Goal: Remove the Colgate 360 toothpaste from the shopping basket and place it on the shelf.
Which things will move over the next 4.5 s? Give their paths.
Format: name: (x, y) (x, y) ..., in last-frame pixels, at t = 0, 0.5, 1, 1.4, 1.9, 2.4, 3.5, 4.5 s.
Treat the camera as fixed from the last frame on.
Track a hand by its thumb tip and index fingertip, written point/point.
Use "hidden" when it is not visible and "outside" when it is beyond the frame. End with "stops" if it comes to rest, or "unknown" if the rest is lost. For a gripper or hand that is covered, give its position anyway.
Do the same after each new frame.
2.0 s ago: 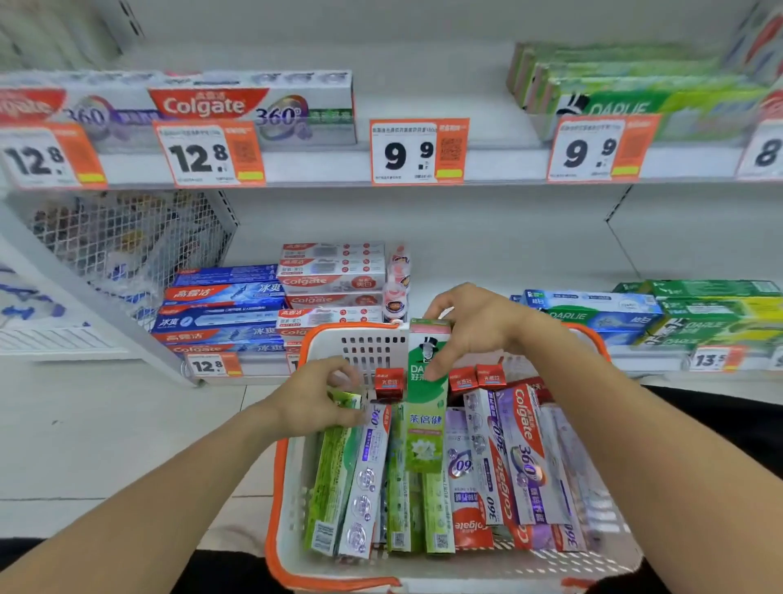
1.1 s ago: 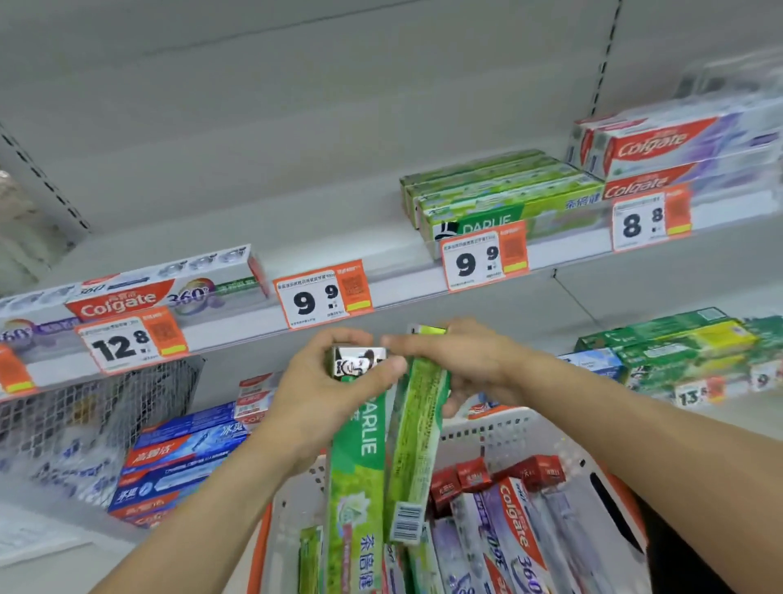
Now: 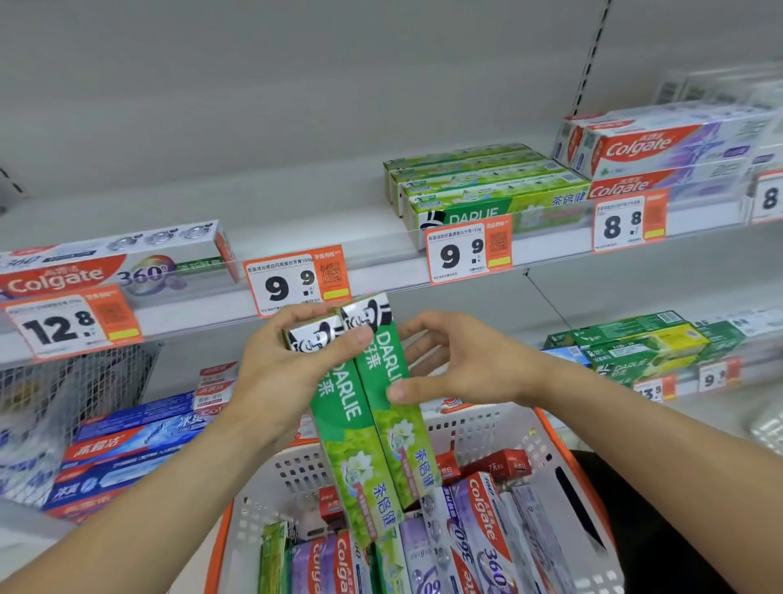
green Darlie toothpaste box: (394, 398) (429, 164) (465, 155) (465, 155) (465, 155) (465, 155) (382, 158) (440, 106)
green Darlie toothpaste box: (345, 429) (351, 390) (348, 362) (350, 334) (431, 262) (469, 178) (461, 143) (444, 136)
left hand: (371, 342)/(340, 312) (321, 277)/(320, 273) (296, 259)/(303, 266) (271, 237)/(284, 264) (366, 290)/(344, 256) (427, 186)/(363, 145) (442, 200)/(413, 175) (400, 153)/(389, 150)
right hand: (388, 393)/(392, 347) (460, 198)/(451, 124) (417, 240)/(410, 225) (427, 382)/(414, 342) (523, 253)/(517, 206) (534, 185)/(506, 91) (500, 160)/(449, 151) (484, 150)/(474, 138)

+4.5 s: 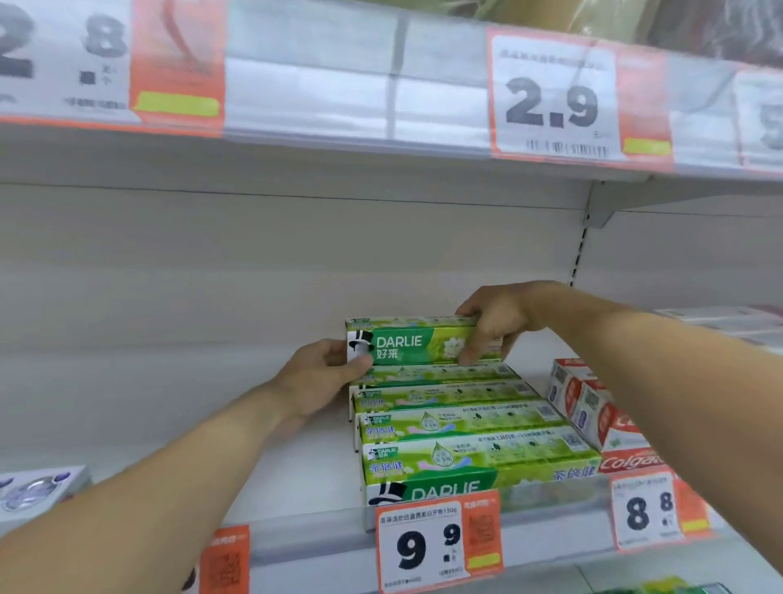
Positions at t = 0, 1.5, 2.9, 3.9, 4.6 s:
green Darlie toothpaste box: (425, 343) (411, 353) stops
left hand: (371, 362)/(362, 352) (298, 363)/(306, 362) outside outside outside
right hand: (467, 367)/(457, 349) (407, 393)/(398, 374) outside outside outside

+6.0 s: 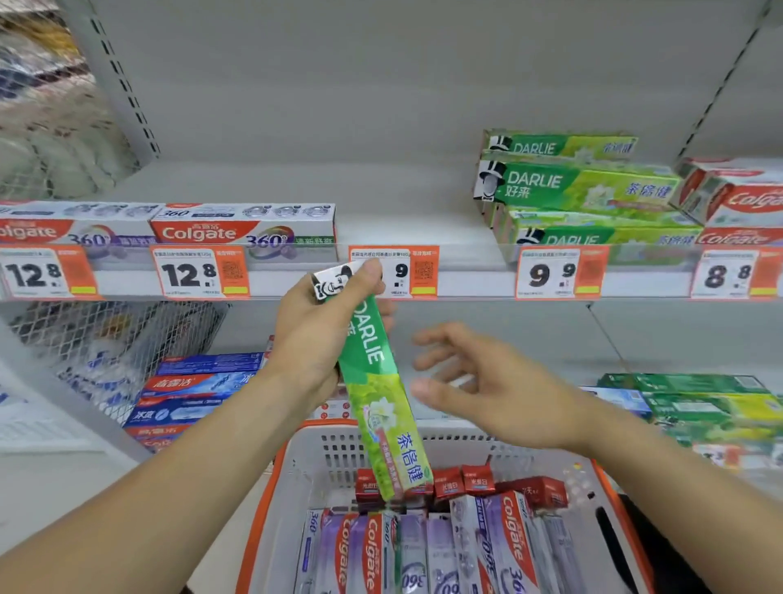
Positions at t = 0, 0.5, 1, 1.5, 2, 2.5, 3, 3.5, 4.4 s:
green Darlie toothpaste box: (575, 185) (575, 185) (575, 185) (570, 138) (568, 140) (562, 139) (548, 141) (578, 147) (578, 147)
green Darlie toothpaste box: (373, 380) (467, 248) (566, 200) (572, 184) (575, 181) (573, 177) (564, 177) (583, 173) (583, 173)
purple-label Colgate 360 toothpaste box: (510, 545) (510, 545) (510, 545) (510, 545) (510, 545) (510, 545) (510, 545) (510, 545) (523, 587)
green-label Colgate 360 toothpaste box: (372, 554) (372, 554) (372, 554) (372, 554) (372, 554) (372, 554) (372, 554) (372, 554) outside
left hand: (380, 266)/(371, 278) (408, 225)/(388, 211) (511, 205)/(470, 172) (500, 191)/(506, 172) (518, 181)/(507, 181) (513, 188)/(507, 152) (506, 186)/(511, 173) (474, 313)/(483, 306) (394, 571)/(379, 508)
right hand: (408, 393)/(407, 353) (538, 296)/(557, 239) (626, 231)/(630, 181) (625, 212)/(592, 135) (620, 198)/(579, 124) (603, 197)/(568, 130) (598, 196)/(576, 128) (491, 319)/(491, 314) (497, 559)/(507, 513)

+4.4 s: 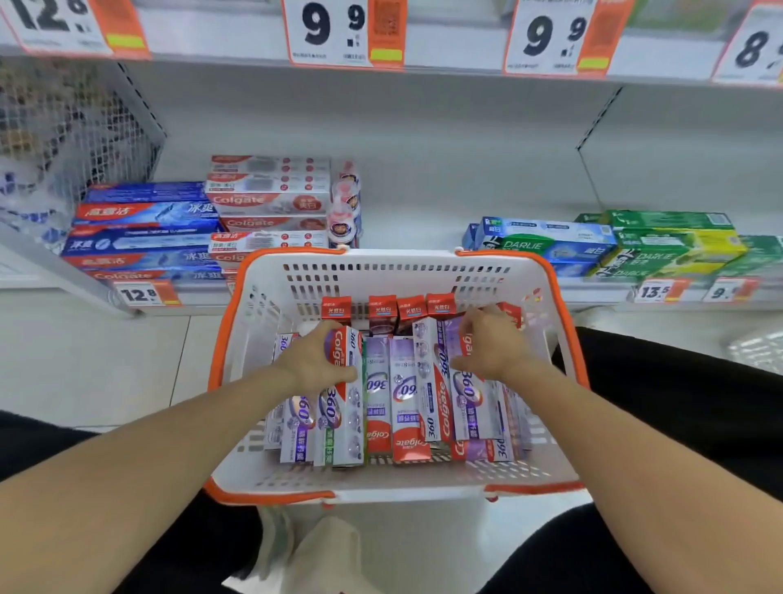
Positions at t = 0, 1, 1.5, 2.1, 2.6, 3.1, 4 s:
purple-label Colgate 360 toothpaste box: (471, 382) (457, 345) (358, 223) outside outside outside outside
green-label Colgate 360 toothpaste box: (341, 394) (358, 342) (262, 228) (67, 58) outside outside outside
left hand: (357, 374)/(344, 328) (402, 302)/(396, 311) (340, 214)/(334, 174) outside/(124, 34) outside outside outside
right hand: (451, 365)/(465, 331) (451, 335)/(451, 313) (371, 212)/(362, 178) outside outside outside outside

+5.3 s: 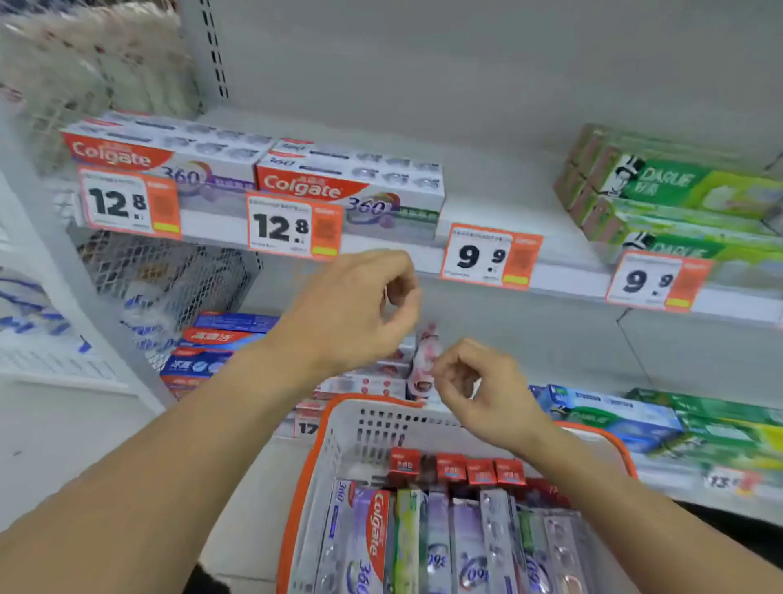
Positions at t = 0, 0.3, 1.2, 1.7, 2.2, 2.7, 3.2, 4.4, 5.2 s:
purple-label Colgate 360 toothpaste box: (499, 541) (499, 541) (538, 586) (560, 409) (526, 395) (520, 398) (524, 466) (243, 27) (188, 109)
purple-label Colgate 360 toothpaste box: (368, 541) (368, 541) (401, 575) (503, 422) (460, 412) (442, 415) (433, 448) (246, 293) (200, 248)
left hand: (415, 290)/(410, 294) (432, 473)/(423, 462) (422, 533)/(411, 489) (521, 355)/(491, 370) (497, 348)/(464, 339) (486, 373)/(453, 349) (502, 430)/(493, 384) (217, 169)/(254, 229) (149, 147)/(188, 189)
right hand: (442, 379)/(434, 378) (483, 530)/(479, 506) (494, 582)/(513, 519) (528, 394)/(496, 384) (499, 385)/(494, 328) (509, 395)/(498, 374) (515, 374)/(510, 301) (293, 62)/(293, 17) (207, 118)/(201, 102)

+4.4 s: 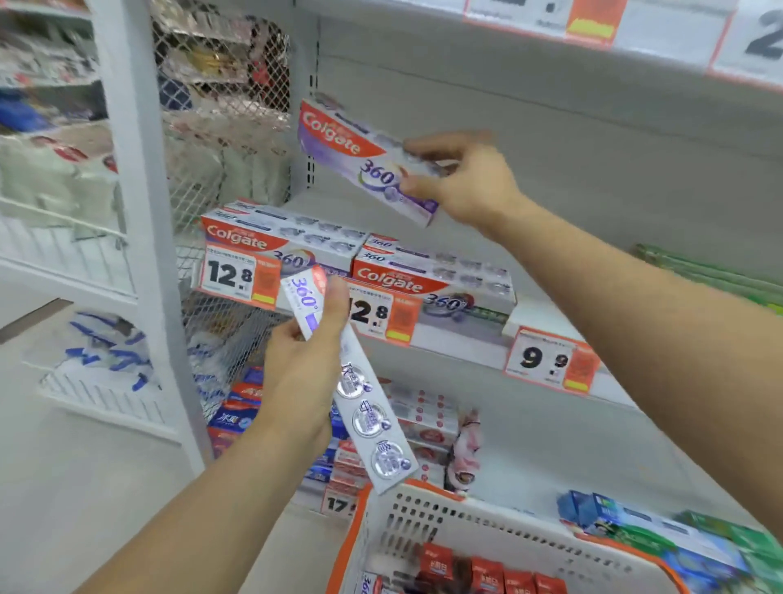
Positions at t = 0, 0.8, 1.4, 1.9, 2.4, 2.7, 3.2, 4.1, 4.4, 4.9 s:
purple-label Colgate 360 toothpaste box: (371, 162) (302, 208) stops
purple-label Colgate 360 toothpaste box: (351, 380) (316, 336) (426, 305) (473, 189) (312, 180) (296, 195) (314, 200) stops
left hand: (351, 277)/(348, 314) (288, 247)/(293, 272) (353, 245)/(351, 256) (362, 263)/(338, 228) (364, 281)/(346, 245) (354, 283)/(345, 248) (354, 282)/(344, 247) (358, 286)/(345, 250) (361, 283)/(347, 248) (474, 553)/(469, 548)
right hand: (402, 187)/(405, 154) (328, 223)/(324, 210) (474, 316)/(463, 282) (516, 174)/(509, 167) (335, 182)/(336, 163) (315, 210)/(316, 199) (320, 208)/(335, 203) (321, 188)/(339, 178) (377, 220)/(379, 216) outside

